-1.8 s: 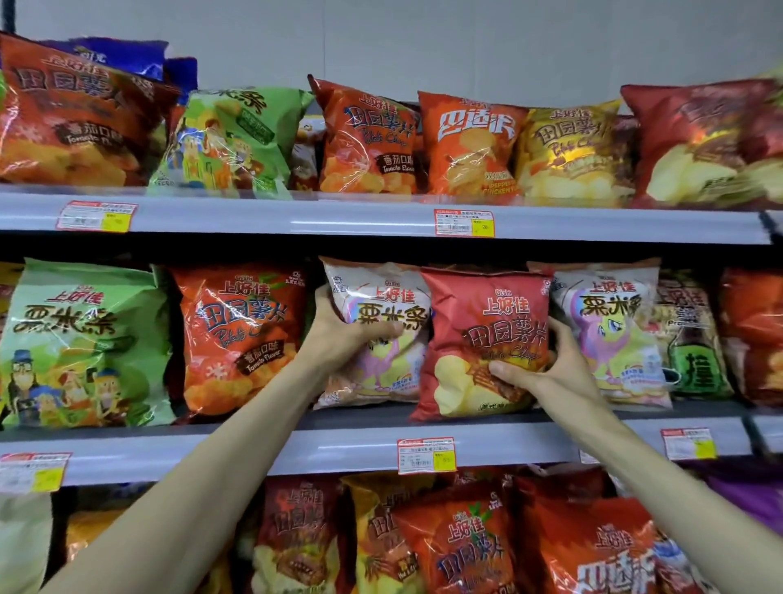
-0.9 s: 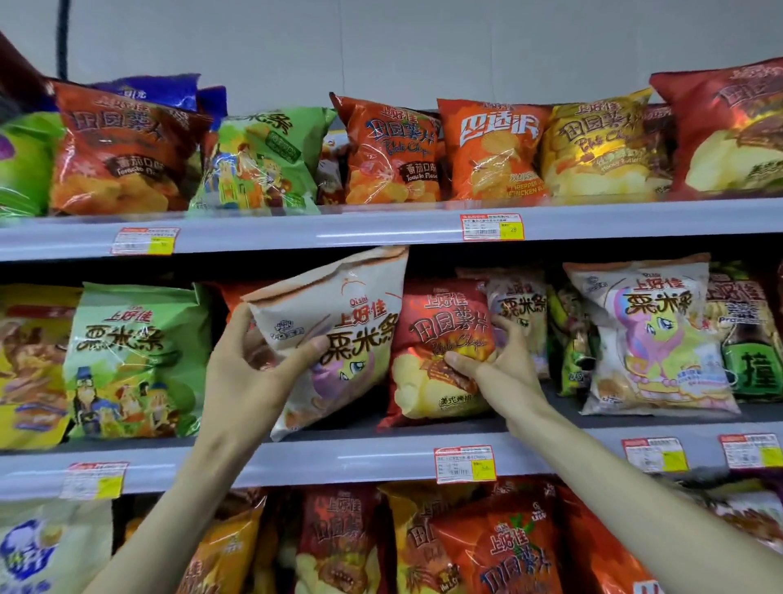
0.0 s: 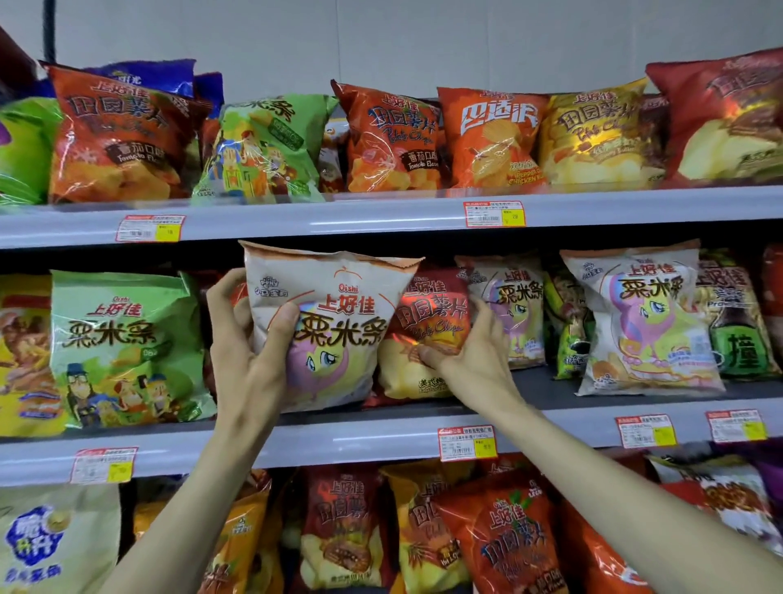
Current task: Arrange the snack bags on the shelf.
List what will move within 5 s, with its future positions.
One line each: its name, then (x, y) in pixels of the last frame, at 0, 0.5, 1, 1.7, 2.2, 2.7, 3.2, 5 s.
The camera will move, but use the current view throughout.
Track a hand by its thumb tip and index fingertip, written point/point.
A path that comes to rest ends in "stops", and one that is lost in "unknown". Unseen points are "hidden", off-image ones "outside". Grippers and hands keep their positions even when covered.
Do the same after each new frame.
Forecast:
white corn snack bag with pony: (321, 328) (296, 324) (549, 284) (525, 319) (520, 321) (525, 325) stops
orange-red tomato chip bag: (289, 336) (289, 336) (289, 336) (289, 336) (289, 336) (289, 336) (289, 336) (154, 338)
light green corn snack bag: (130, 350) (130, 350) (130, 350) (130, 350) (130, 350) (130, 350) (130, 350) outside
left hand: (291, 305)/(250, 276) (258, 300)/(206, 263) (495, 285)/(454, 232) (523, 355)/(499, 312) (516, 378)/(507, 339) (463, 381)/(462, 344) (241, 404)/(233, 362) outside
right hand: (421, 348)/(466, 299) (317, 380)/(352, 305) (540, 345)/(589, 290) (544, 337)/(572, 306) (545, 373)/(562, 319) (497, 378)/(499, 338) (321, 396)/(329, 347) (125, 380)/(196, 342)

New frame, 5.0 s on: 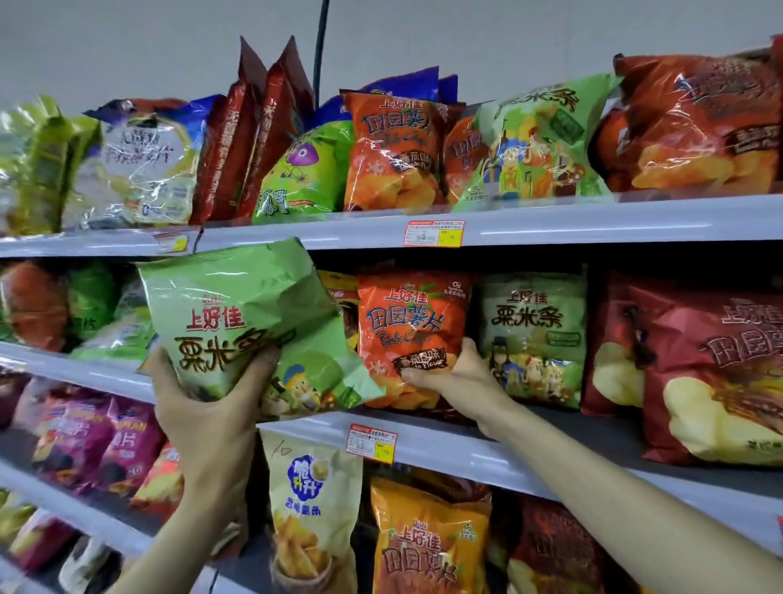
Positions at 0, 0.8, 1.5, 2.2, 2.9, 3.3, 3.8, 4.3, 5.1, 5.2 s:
light green corn snack bag: (254, 328) (549, 329) (542, 363) (543, 364) (543, 346) stops
left hand: (267, 349)/(215, 330) (579, 356)/(498, 294) (534, 415)/(487, 335) (515, 419)/(493, 362) (419, 434)/(413, 399) (273, 428)/(272, 400) (165, 375)/(168, 353) (201, 364)/(187, 327) (186, 368)/(197, 342) (162, 350)/(184, 330)
right hand: (397, 374)/(439, 344) (585, 443)/(611, 374) (574, 422)/(583, 373) (574, 437)/(583, 379) (473, 441)/(473, 389) (334, 430)/(343, 385) (267, 374)/(291, 332) (279, 362)/(323, 324) (286, 359)/(304, 351) (281, 355)/(299, 351)

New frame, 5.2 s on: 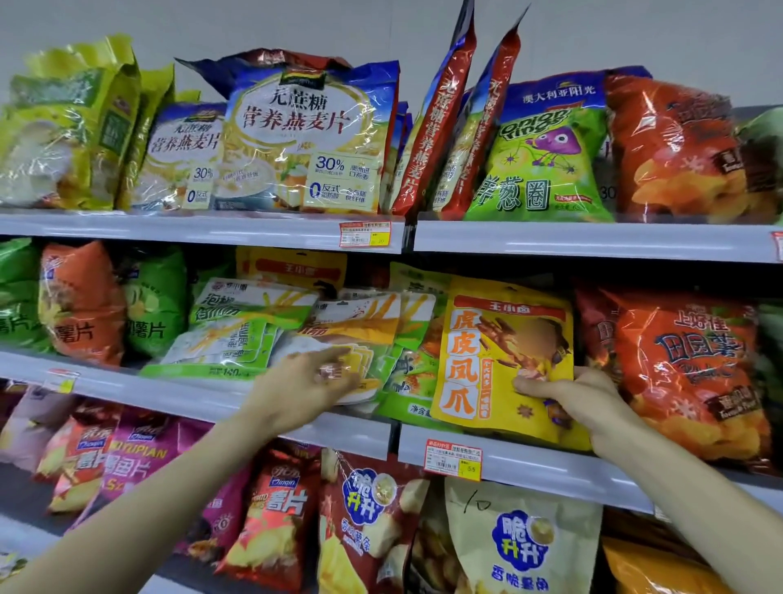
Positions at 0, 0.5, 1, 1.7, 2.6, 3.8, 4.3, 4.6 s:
yellow chicken feet pouch: (504, 361) (505, 352) (465, 347) (393, 391) (328, 328) (268, 337) (252, 334) (252, 334)
green and white chicken feet pouch: (232, 331) (229, 332) (229, 330) (237, 324) (194, 301) (59, 329) (326, 298) (336, 362)
left hand: (363, 376)/(349, 347) (276, 364)/(241, 345) (286, 353)/(230, 331) (261, 343)/(265, 347) (114, 343)/(114, 349) outside (306, 539)/(288, 535) unknown
right hand: (513, 387)/(526, 381) (509, 366)/(517, 364) (473, 355)/(466, 356) (429, 371)/(417, 370) (336, 326)/(344, 320) (262, 333)/(288, 343) unknown

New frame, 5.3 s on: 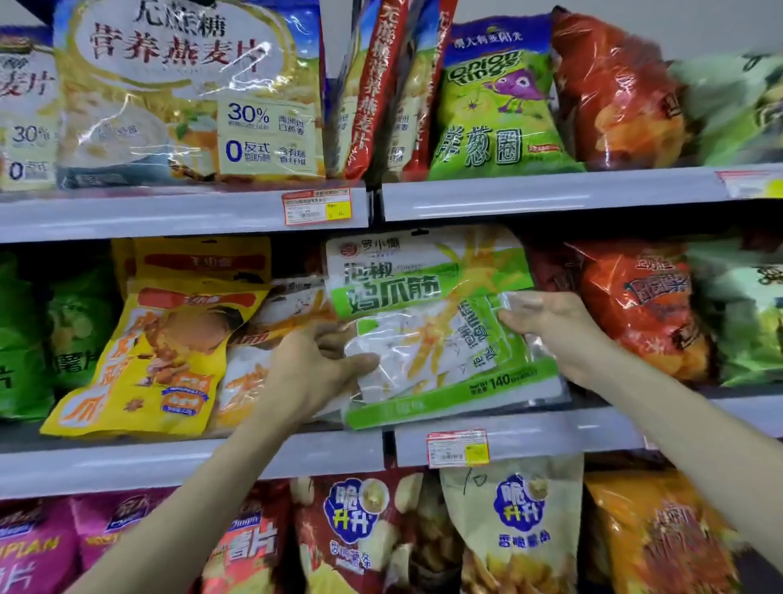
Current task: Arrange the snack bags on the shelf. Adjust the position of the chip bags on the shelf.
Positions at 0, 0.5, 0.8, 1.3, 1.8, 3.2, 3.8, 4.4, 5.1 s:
green and white chicken feet pouch: (440, 325) (457, 325) (451, 321) (448, 334) (473, 333) (316, 355) hidden hidden hidden
left hand: (378, 356)/(344, 330) (405, 351)/(366, 315) (407, 345)/(367, 305) (406, 374)/(365, 305) (395, 397)/(405, 369) outside outside outside outside
right hand: (497, 313)/(498, 297) (518, 323)/(526, 319) (520, 321)/(531, 320) (522, 353)/(549, 339) (545, 392)/(568, 350) outside/(45, 378) outside outside outside

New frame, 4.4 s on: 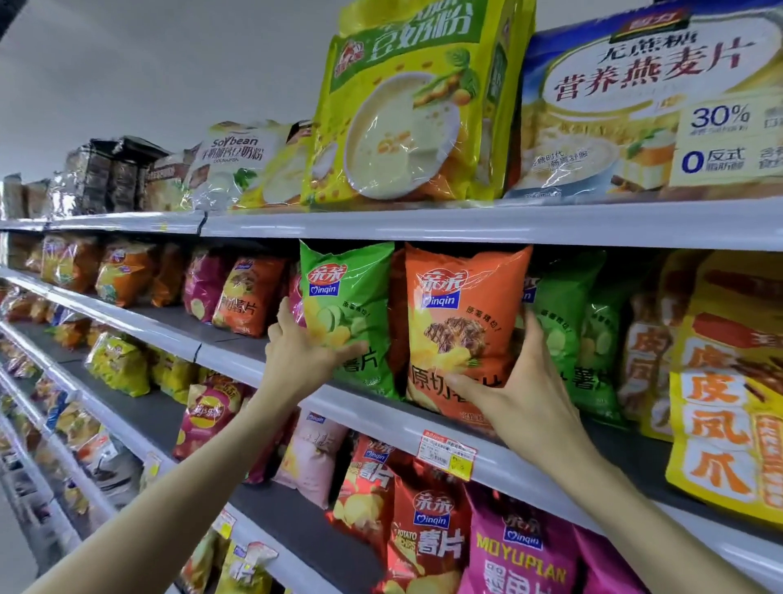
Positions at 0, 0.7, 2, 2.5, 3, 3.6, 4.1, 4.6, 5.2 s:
green Qinqin cucumber chip bag: (350, 316) (308, 308) (343, 334) (487, 359) (510, 341) (507, 340) (513, 342) (513, 342) hidden
orange Qinqin chip bag: (462, 333) (418, 326) (367, 316) stops
left hand: (369, 343)/(281, 300) (311, 312)/(280, 290) (314, 379)/(287, 298) (460, 393)/(434, 300) (471, 395)/(457, 311) (462, 395)/(448, 324) (395, 417)/(403, 370) (273, 375)/(278, 344) (219, 331)/(226, 313)
right hand: (442, 374)/(525, 295) (396, 373)/(463, 293) (361, 355)/(374, 325) (486, 328)/(492, 336) (534, 335)/(550, 319) (546, 394)/(573, 345) (413, 435)/(422, 397) (268, 376)/(289, 344) (244, 339)/(270, 310)

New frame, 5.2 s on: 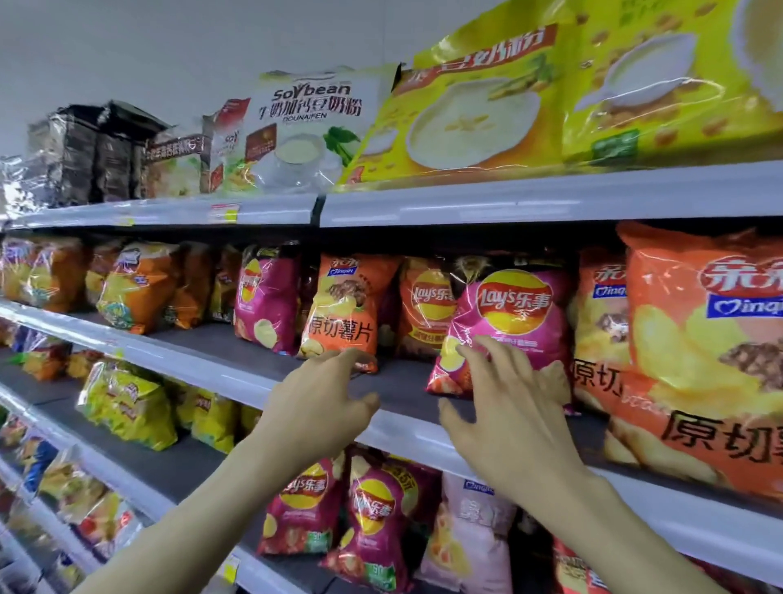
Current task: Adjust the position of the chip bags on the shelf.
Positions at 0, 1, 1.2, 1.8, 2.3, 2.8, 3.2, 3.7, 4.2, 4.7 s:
orange Qinqin chip bag: (347, 310) (347, 310) (349, 312) (338, 297) (268, 299) (188, 297) (169, 308) (293, 302) (457, 314) (497, 329)
pink Lay's tomato chip bag: (504, 325) (487, 324) (488, 325) (483, 331) (466, 330) (352, 311) (325, 308) stops
left hand: (376, 384)/(370, 350) (344, 325)/(311, 281) (354, 316)/(306, 285) (336, 311)/(306, 273) (261, 325)/(240, 280) (192, 310)/(165, 284) (160, 324)/(134, 291) (270, 323)/(253, 275) (409, 375)/(392, 289) (451, 405)/(453, 318)
right hand: (439, 399)/(459, 344) (447, 371)/(502, 312) (456, 360)/(528, 310) (453, 358)/(530, 307) (440, 367)/(485, 364) (333, 338)/(371, 325) (293, 333)/(339, 322) (290, 309)/(353, 307) (415, 381)/(466, 330) (483, 366)/(542, 358)

